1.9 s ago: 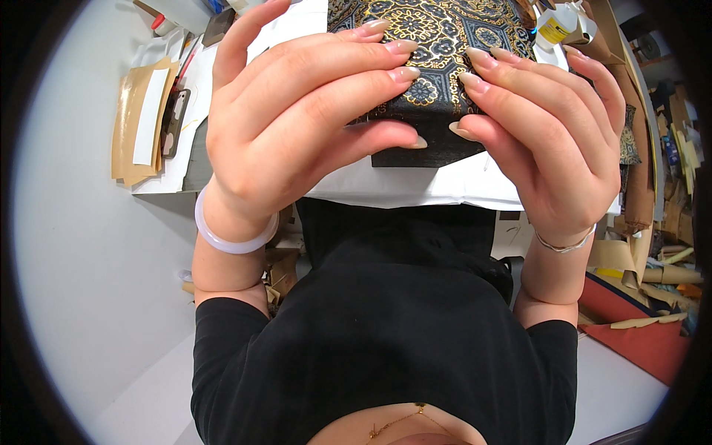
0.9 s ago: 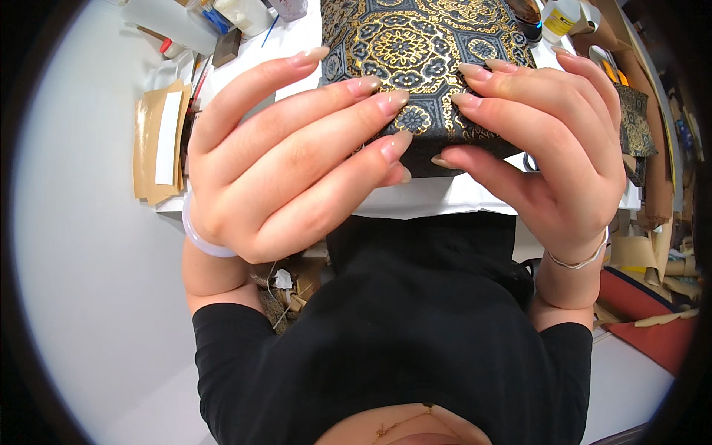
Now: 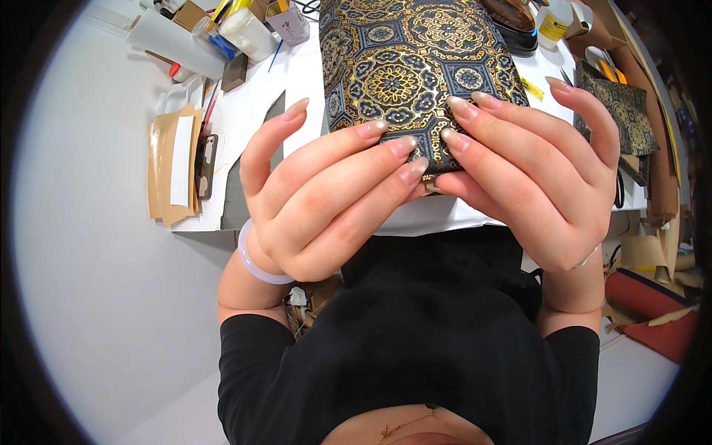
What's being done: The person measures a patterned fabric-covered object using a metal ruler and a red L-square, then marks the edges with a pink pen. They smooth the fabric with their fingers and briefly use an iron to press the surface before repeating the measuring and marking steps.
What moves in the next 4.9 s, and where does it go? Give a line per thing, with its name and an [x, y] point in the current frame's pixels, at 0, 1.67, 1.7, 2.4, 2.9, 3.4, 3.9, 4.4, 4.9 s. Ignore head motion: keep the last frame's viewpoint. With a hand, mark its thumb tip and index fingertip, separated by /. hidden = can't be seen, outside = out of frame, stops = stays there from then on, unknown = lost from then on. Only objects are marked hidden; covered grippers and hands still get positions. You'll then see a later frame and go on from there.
black and gold patterned fabric cover: [417, 72] [414, 69] [414, 70] [411, 74] [415, 68] [393, 56] [381, 55] [414, 69] [416, 89]
left hand: [404, 186]/[403, 175] [370, 159]/[365, 144] [368, 156]/[365, 142] [385, 212]/[371, 153] [383, 209]/[361, 153] [358, 184]/[359, 153] [345, 169]/[347, 146] [382, 197]/[379, 145] [384, 230]/[383, 192]
right hand: [446, 177]/[462, 140] [513, 139]/[514, 124] [515, 134]/[514, 121] [491, 215]/[507, 145] [490, 205]/[512, 159] [426, 198]/[427, 129] [407, 200]/[402, 133] [509, 182]/[501, 139] [510, 207]/[509, 180]

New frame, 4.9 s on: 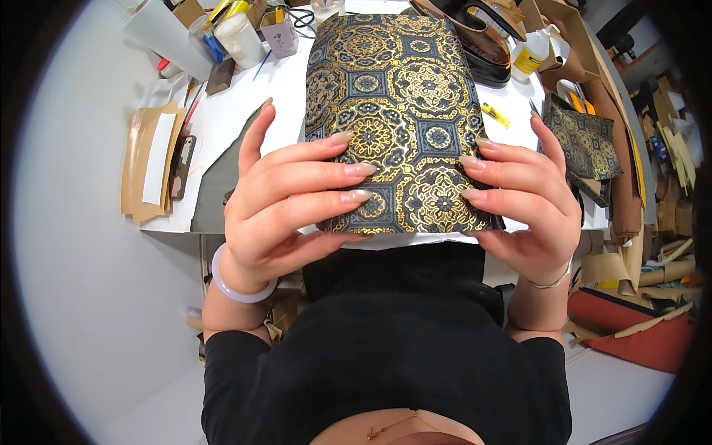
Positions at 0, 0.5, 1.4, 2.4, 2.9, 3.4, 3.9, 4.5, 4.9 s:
black and gold patterned fabric cover: [395, 111] [397, 105] [399, 110] [402, 115] [399, 118] [399, 120] [390, 122] [380, 113] [379, 114]
left hand: [357, 233]/[359, 198] [339, 181]/[344, 170] [360, 237]/[363, 181] [350, 228]/[351, 208] [354, 224]/[346, 209] [358, 235]/[349, 191] [338, 221]/[345, 199] [341, 233]/[343, 202] [357, 260]/[343, 188]
right hand: [470, 218]/[470, 193] [486, 179]/[484, 171] [498, 194]/[485, 184] [462, 236]/[472, 237] [499, 210]/[499, 197] [514, 195]/[507, 190] [481, 292]/[489, 183] [384, 250]/[392, 204] [385, 232]/[387, 195]

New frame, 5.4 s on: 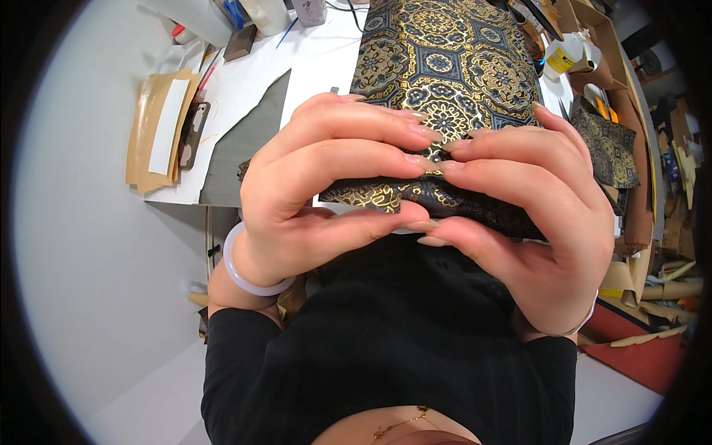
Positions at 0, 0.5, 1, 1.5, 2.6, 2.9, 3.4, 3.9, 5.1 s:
left hand: [423, 239]/[406, 164] [423, 247]/[413, 166] [426, 238]/[418, 173] [434, 240]/[421, 173] [432, 240]/[429, 169] [430, 231]/[432, 171] [431, 227]/[427, 174] [435, 224]/[435, 174] [430, 227]/[439, 178]
right hand: [447, 231]/[466, 173] [471, 207]/[473, 166] [478, 217]/[481, 168] [486, 216]/[485, 169] [486, 221]/[495, 169] [486, 218]/[498, 167] [487, 218]/[502, 169] [488, 220]/[504, 169] unknown

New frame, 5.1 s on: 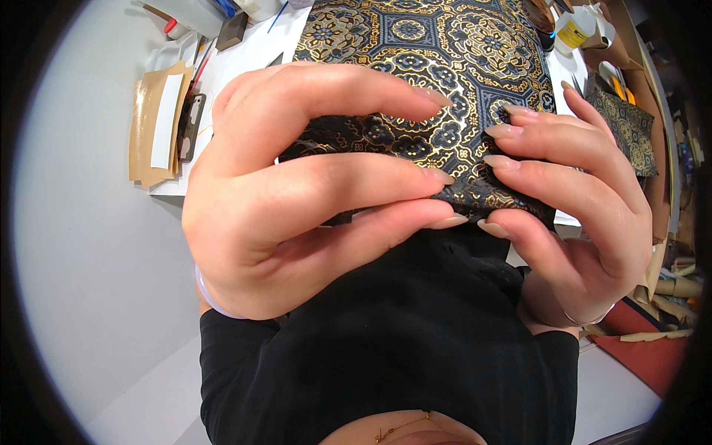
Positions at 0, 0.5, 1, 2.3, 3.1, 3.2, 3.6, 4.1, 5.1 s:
black and gold patterned fabric cover: [432, 76] [439, 68] [447, 66] [459, 63] [468, 63] [468, 63] [469, 60] [473, 63] [487, 67]
left hand: [408, 224]/[411, 169] [401, 215]/[436, 160] [396, 232]/[415, 169] [426, 227]/[459, 181] [440, 227]/[473, 177] [442, 224]/[472, 175] [449, 225]/[486, 180] [459, 231]/[498, 186] [475, 228]/[520, 188]

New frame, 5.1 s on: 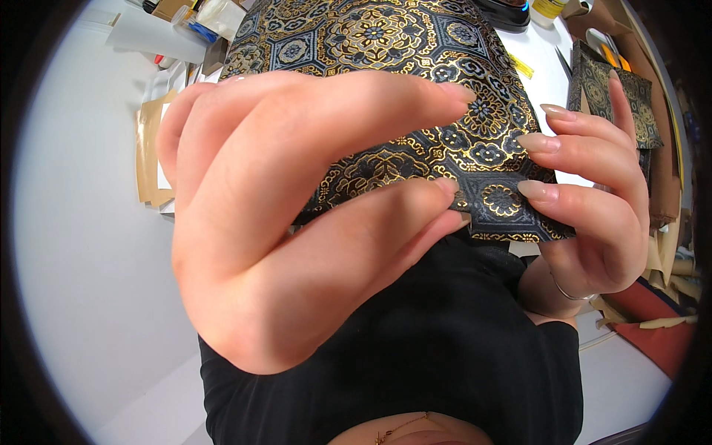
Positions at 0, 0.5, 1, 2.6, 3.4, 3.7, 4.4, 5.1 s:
black and gold patterned fabric cover: [373, 61] [372, 61] [375, 63] [334, 78] [320, 76] [318, 74] [322, 73] [322, 72]
left hand: [390, 227]/[413, 183] [385, 222]/[423, 181] [384, 221]/[425, 183] [294, 209]/[275, 181] [285, 195]/[279, 168] [279, 200]/[271, 171] [264, 185]/[258, 163] [331, 164]/[316, 147]
right hand: [549, 210]/[538, 181] [544, 207]/[538, 185] [525, 192]/[532, 192] [542, 181]/[547, 157] [378, 199]/[353, 160] [387, 181]/[350, 168] [481, 162]/[444, 142] [481, 159]/[450, 144]

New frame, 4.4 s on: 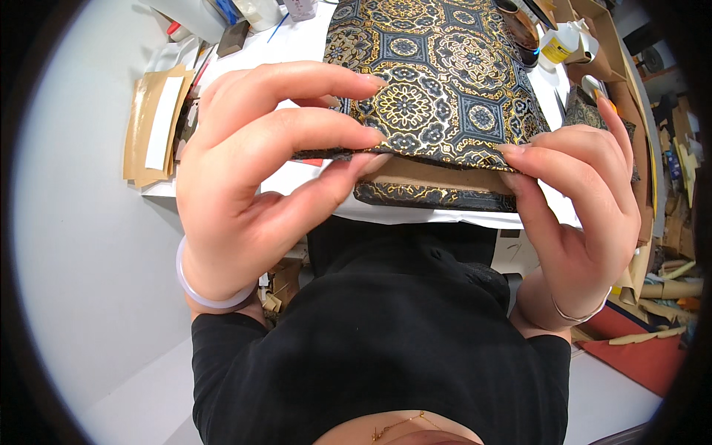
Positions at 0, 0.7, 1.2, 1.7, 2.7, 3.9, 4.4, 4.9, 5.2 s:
black and gold patterned fabric cover: [436, 76] [440, 74] [439, 75] [470, 86] [441, 85] [433, 82] [429, 83] [428, 85] [433, 87]
small black thread snips: hidden hidden hidden [562, 172] [512, 265] [530, 203] [557, 170] [551, 168] hidden
left hand: [336, 164]/[350, 137] [431, 153]/[446, 133] [380, 162]/[420, 136] [361, 148]/[394, 127] [381, 136]/[402, 119] [375, 144]/[397, 121] [353, 195]/[362, 182] [331, 194]/[329, 182] [322, 195]/[317, 188]
right hand: [526, 175]/[519, 154] [528, 172]/[523, 156] [527, 168]/[523, 153] [640, 183]/[629, 162] [514, 230]/[540, 195] [542, 193]/[563, 166] [551, 167]/[558, 153] [516, 204]/[543, 173] [525, 201]/[545, 207]

